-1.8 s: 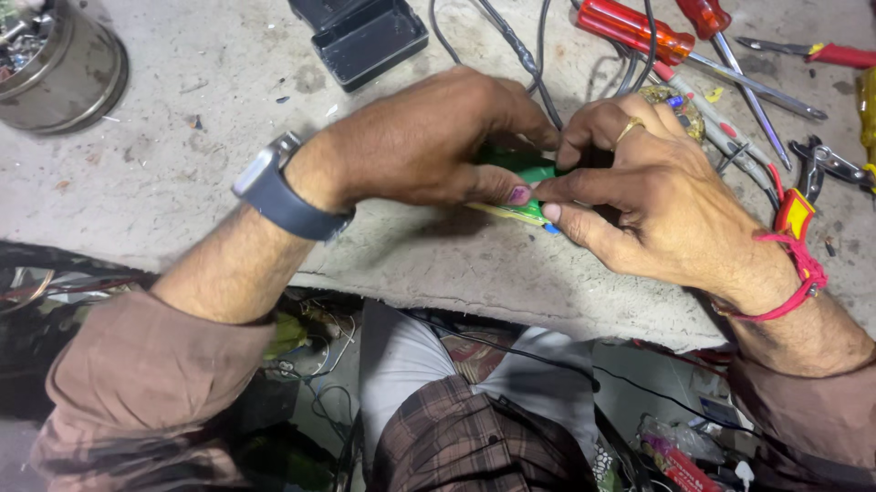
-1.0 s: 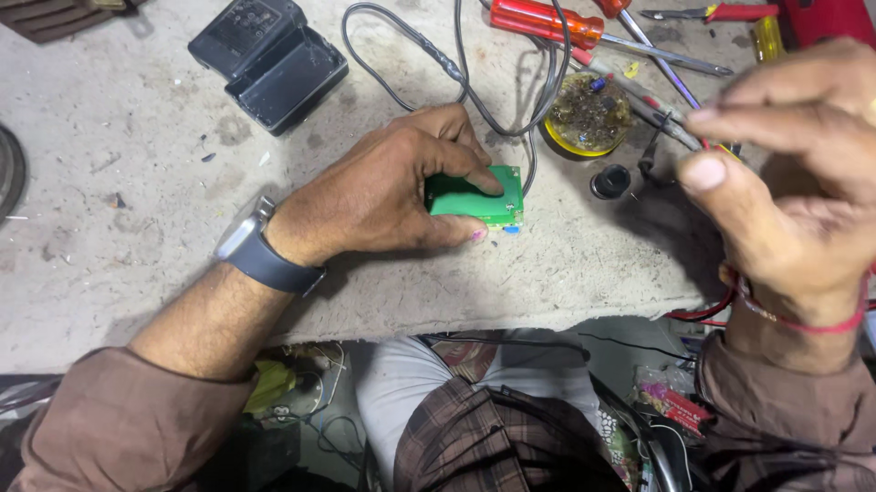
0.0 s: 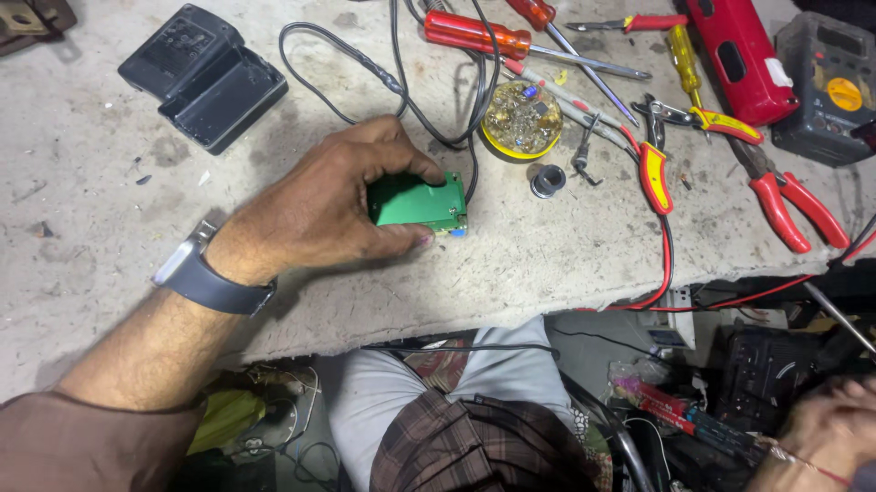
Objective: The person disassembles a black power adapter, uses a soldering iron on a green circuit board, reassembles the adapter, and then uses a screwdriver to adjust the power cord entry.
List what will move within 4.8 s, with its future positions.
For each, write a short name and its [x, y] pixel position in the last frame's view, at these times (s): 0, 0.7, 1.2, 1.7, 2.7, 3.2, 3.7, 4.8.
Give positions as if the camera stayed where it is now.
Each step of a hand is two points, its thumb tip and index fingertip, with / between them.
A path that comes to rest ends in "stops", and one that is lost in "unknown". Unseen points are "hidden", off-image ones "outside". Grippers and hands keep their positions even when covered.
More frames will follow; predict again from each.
grey-handled soldering iron: [842, 321] [731, 110] [687, 106] [717, 107] [701, 112] [697, 116] [678, 120] [668, 218]
left hand: [421, 242]/[438, 178] [415, 255]/[439, 178] [415, 261]/[438, 188] [412, 260]/[439, 185] [417, 262]/[440, 187] [414, 261]/[441, 185] [418, 259]/[443, 185] [429, 250]/[444, 178]
right hand: outside/[848, 362] [808, 67]/[775, 98] [727, 63]/[717, 98] [777, 74]/[760, 110] [751, 65]/[740, 108] [752, 70]/[742, 105] [720, 81]/[737, 92] [700, 214]/[724, 203]

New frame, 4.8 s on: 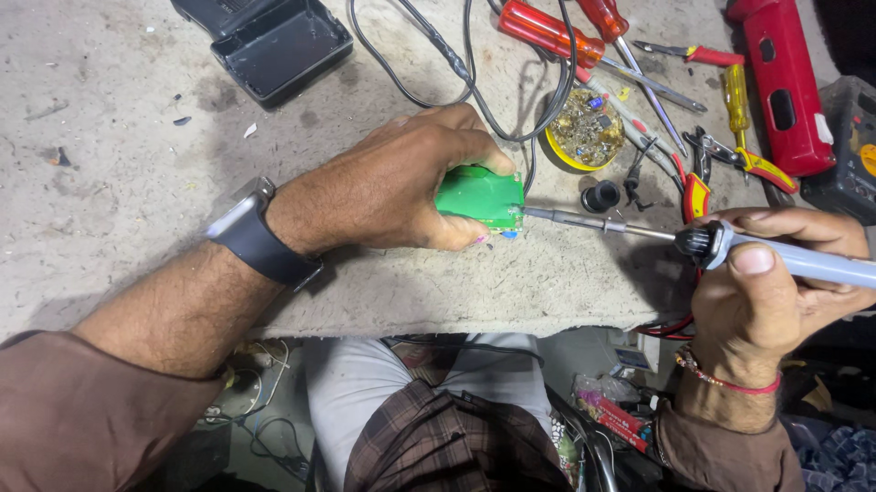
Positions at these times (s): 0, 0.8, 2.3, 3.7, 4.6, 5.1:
green adapter circuit board: [480, 200] [479, 202] [476, 205] [460, 194] [466, 214] [464, 218]
grey-handled soldering iron: [716, 246] [706, 250] [719, 234] [738, 261] [633, 283] [633, 274]
left hand: [476, 239]/[504, 167] [478, 243]/[504, 175] [474, 247]/[500, 171] [426, 232]/[402, 96] [465, 274]/[416, 210] [463, 275]/[416, 212]
right hand: [755, 247]/[776, 241] [740, 264]/[745, 248] [756, 243]/[752, 227] [760, 283]/[750, 274] [646, 296]/[675, 288] [651, 285]/[680, 276]

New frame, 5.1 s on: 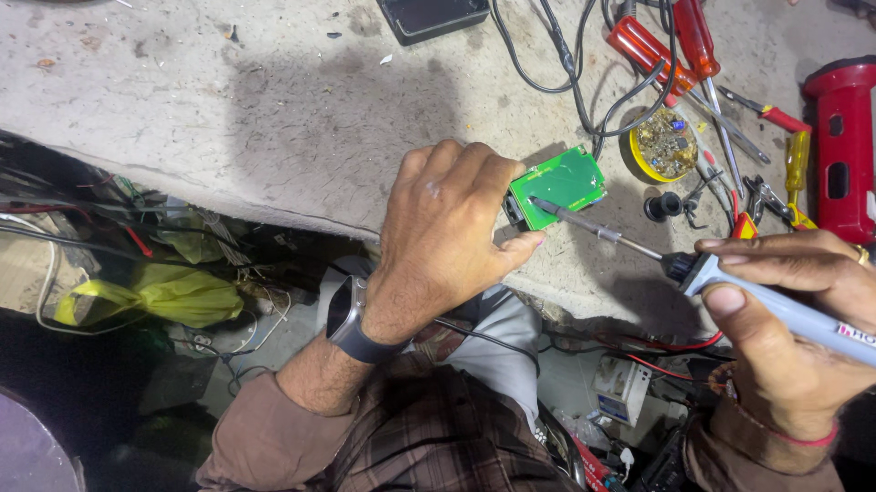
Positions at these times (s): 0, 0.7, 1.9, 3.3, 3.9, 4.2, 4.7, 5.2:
green adapter circuit board: [556, 189] [555, 189] [553, 188] [424, 158] [511, 175] [527, 174] [527, 174] [542, 178]
black adapter case hollow half: [435, 15] [435, 15] [435, 15] [435, 15] [435, 15] [435, 15] outside [466, 50]
grey-handled soldering iron: [698, 275] [714, 215] [780, 267] outside [763, 410] hidden hidden hidden
left hand: [536, 241]/[515, 172] [535, 242]/[513, 172] [535, 242]/[509, 172] [410, 193]/[409, 148] [476, 212]/[463, 86] [464, 177]/[460, 31] [433, 40]/outside [456, 98]/outside
right hand: [715, 286]/[741, 286] [752, 214]/[749, 217] [818, 291]/[812, 282] outside [794, 404]/[751, 375] [725, 388]/[723, 389] [565, 245]/[600, 161] [563, 146]/[553, 137]

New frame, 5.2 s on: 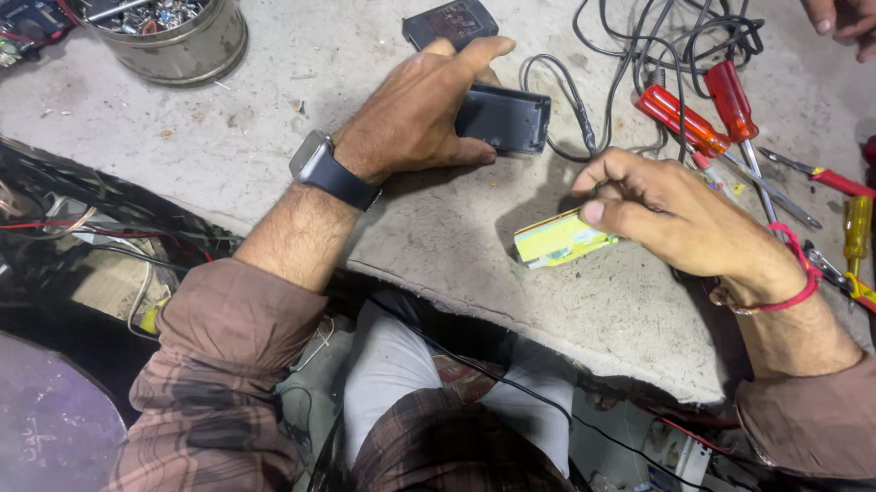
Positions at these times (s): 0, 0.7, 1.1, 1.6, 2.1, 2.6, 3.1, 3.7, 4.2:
green adapter circuit board: [568, 236] [547, 202] [574, 146] [565, 69] [523, 105] [520, 102] [500, 96] [474, 106] [463, 113]
black adapter case hollow half: [500, 119] [497, 121] [503, 109] [507, 111] [487, 109] [487, 106] [460, 101] [476, 145] [468, 149]
black adapter cable: [589, 134] [589, 134] [631, 50] [652, 4] [634, 19] [628, 18] [632, 24] [630, 47] [589, 68]
left hand: [489, 159]/[506, 37] [465, 162]/[462, 89] [482, 149]/[489, 82] [482, 148]/[492, 79] [485, 160]/[495, 87] [489, 161]/[501, 79] [489, 148]/[505, 50] [461, 151]/[455, 68] [466, 164]/[475, 91]
right hand: [588, 208]/[581, 198] [553, 236]/[549, 172] [568, 200]/[589, 118] [549, 116]/[599, 55] [521, 156]/[547, 82] [516, 147]/[541, 79] [494, 153]/[525, 76] [523, 164]/[547, 68] [489, 174]/[523, 93]

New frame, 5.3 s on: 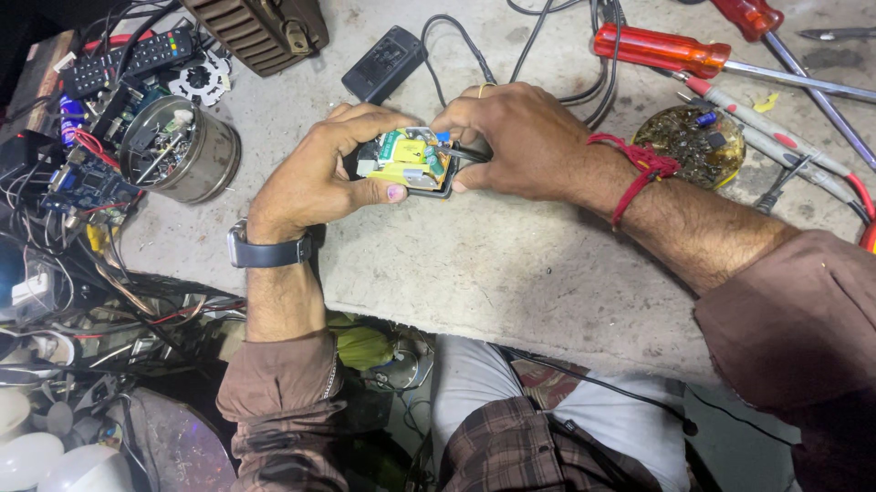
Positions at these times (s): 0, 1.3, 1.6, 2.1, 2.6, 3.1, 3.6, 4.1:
green adapter circuit board: [408, 160] [397, 165] [399, 169] [397, 168] [400, 164] [402, 167] stops
black adapter case hollow half: [422, 189] [359, 179] [356, 180] [359, 179] [371, 184] [372, 189] [391, 208] [438, 190]
left hand: [406, 205]/[417, 128] [396, 201]/[399, 137] [393, 199]/[402, 140] [401, 203]/[400, 139] [424, 201]/[408, 127] [426, 203]/[408, 135] [432, 202]/[405, 134] [428, 211]/[419, 139]
right hand: [460, 189]/[440, 133] [446, 208]/[438, 126] [444, 212]/[436, 130] [442, 206]/[428, 125] [440, 196]/[429, 119] [445, 201]/[429, 129] [463, 192]/[428, 125] [456, 192]/[436, 127]

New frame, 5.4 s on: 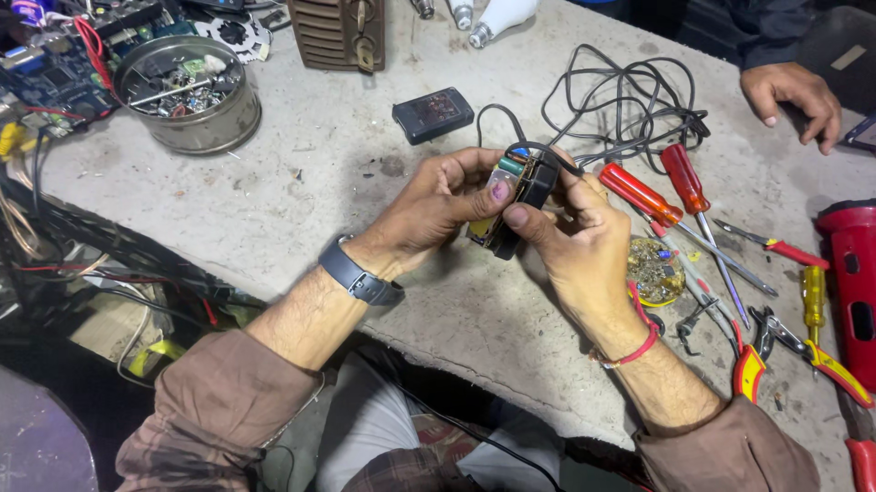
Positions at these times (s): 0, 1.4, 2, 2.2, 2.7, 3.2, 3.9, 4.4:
green adapter circuit board: [497, 195] [488, 219] [492, 216] [491, 221] [497, 219] stops
black adapter case hollow half: [526, 205] [516, 224] [518, 221] [519, 227] [526, 226] [529, 222] [529, 220] [541, 228]
black adapter cable: [595, 120] [577, 116] [581, 116] [577, 118] [571, 114] [572, 111] [571, 113] [565, 110]
left hand: [504, 192]/[522, 169] [505, 204]/[519, 197] [498, 210]/[523, 190] [500, 218]/[525, 192] [496, 209]/[531, 195] [502, 219]/[529, 191] [503, 234]/[526, 195] [509, 228]/[536, 194]
right hand: [510, 213]/[532, 158] [501, 226]/[521, 186] [511, 216]/[539, 172] [513, 220]/[534, 179] [520, 223]/[540, 176] [516, 223]/[540, 171] [520, 226]/[544, 173] [530, 236]/[555, 170]

